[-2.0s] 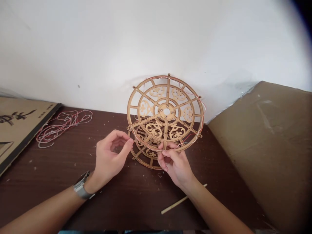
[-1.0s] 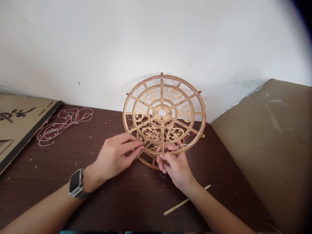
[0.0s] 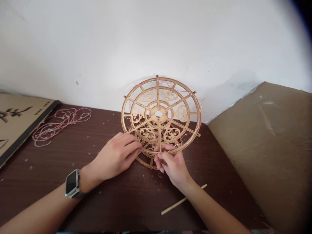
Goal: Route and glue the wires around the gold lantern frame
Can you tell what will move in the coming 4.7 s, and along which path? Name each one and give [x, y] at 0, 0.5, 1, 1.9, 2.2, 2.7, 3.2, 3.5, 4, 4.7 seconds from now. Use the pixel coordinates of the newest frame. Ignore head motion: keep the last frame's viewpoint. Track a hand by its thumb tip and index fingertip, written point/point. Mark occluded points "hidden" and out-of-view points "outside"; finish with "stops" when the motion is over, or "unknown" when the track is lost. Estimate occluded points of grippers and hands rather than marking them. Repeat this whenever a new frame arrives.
round gold lantern frame with wires attached: [159, 114] [157, 114] [158, 115] [156, 115] [157, 115] [158, 114] [158, 115] [160, 115] [165, 114] [168, 112]
left hand: [140, 149]/[141, 150] [140, 148]/[144, 151] [139, 144]/[141, 144] [134, 148]/[143, 152] [137, 144]/[140, 142] [140, 143]/[139, 145] [142, 150]/[144, 151] [144, 149]/[144, 148] [142, 149]/[146, 143] [141, 140]/[132, 142]

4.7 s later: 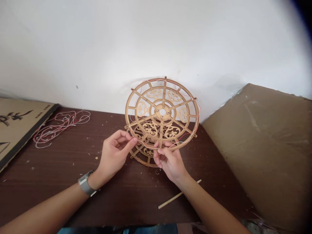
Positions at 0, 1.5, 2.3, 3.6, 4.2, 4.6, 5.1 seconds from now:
round gold lantern frame with wires attached: [162, 113] [159, 114] [160, 115] [160, 113] [157, 107] [161, 110] [154, 108]
left hand: [138, 139]/[130, 141] [146, 149]/[134, 139] [137, 140]/[134, 135] [136, 138]/[133, 137] [135, 133]/[131, 129] [134, 138]/[134, 133] [139, 139]/[129, 134]
right hand: [157, 150]/[155, 147] [152, 150]/[153, 149] [152, 151]/[151, 151] [153, 151]/[152, 149] [152, 146]/[149, 143] [154, 150]/[151, 148] [149, 148]/[146, 145]

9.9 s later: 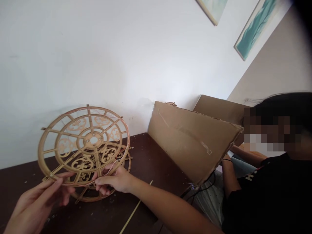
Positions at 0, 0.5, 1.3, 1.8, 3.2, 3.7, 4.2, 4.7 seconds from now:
round gold lantern frame with wires attached: [93, 140] [97, 144] [96, 146] [95, 146] [90, 144] [89, 143] [88, 145] [98, 147]
left hand: [65, 178]/[70, 176] [80, 186]/[77, 181] [81, 187]/[76, 189] [81, 185]/[75, 188] unknown
right hand: [94, 184]/[93, 181] [95, 186]/[97, 183] [95, 189]/[97, 187] [93, 188]/[95, 186] [92, 186]/[90, 185] [90, 185]/[90, 185] [87, 186]/[91, 187] [98, 187]/[101, 186]

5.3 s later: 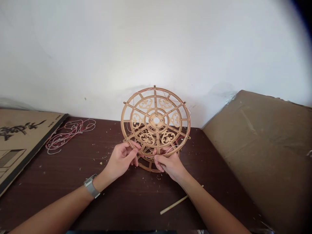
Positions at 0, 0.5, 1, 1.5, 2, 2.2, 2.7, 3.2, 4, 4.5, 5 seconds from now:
left hand: [141, 149]/[139, 149] [148, 157]/[138, 151] [144, 153]/[136, 148] [140, 147]/[141, 144] [137, 155]/[140, 155] [139, 155]/[140, 154] [137, 153]/[140, 153] [141, 149]/[138, 150] [141, 154]/[137, 148] [135, 147]/[141, 146] [139, 147]/[142, 147]

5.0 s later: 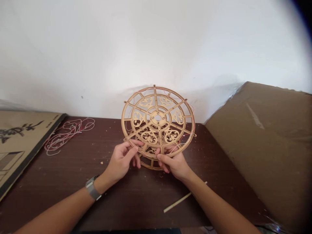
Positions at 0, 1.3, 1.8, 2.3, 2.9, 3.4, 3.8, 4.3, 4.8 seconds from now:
round gold lantern frame with wires attached: [158, 118] [155, 119] [151, 123] [153, 122] [153, 133] [153, 134] [152, 134] [152, 134] [152, 137]
left hand: [140, 145]/[142, 145] [140, 151]/[139, 152] [146, 159]/[137, 157] [142, 159]/[141, 155] [145, 167]/[142, 173] [144, 168]/[139, 174] [142, 169]/[139, 172] [144, 170]/[142, 174] [145, 173]/[142, 179]
right hand: [155, 154]/[155, 155] [154, 154]/[154, 153] [152, 158]/[152, 157] [154, 156]/[154, 156] [158, 172]/[158, 169] [157, 170]/[155, 167] [156, 169]/[157, 170] [156, 173]/[160, 169] [154, 172]/[157, 171]

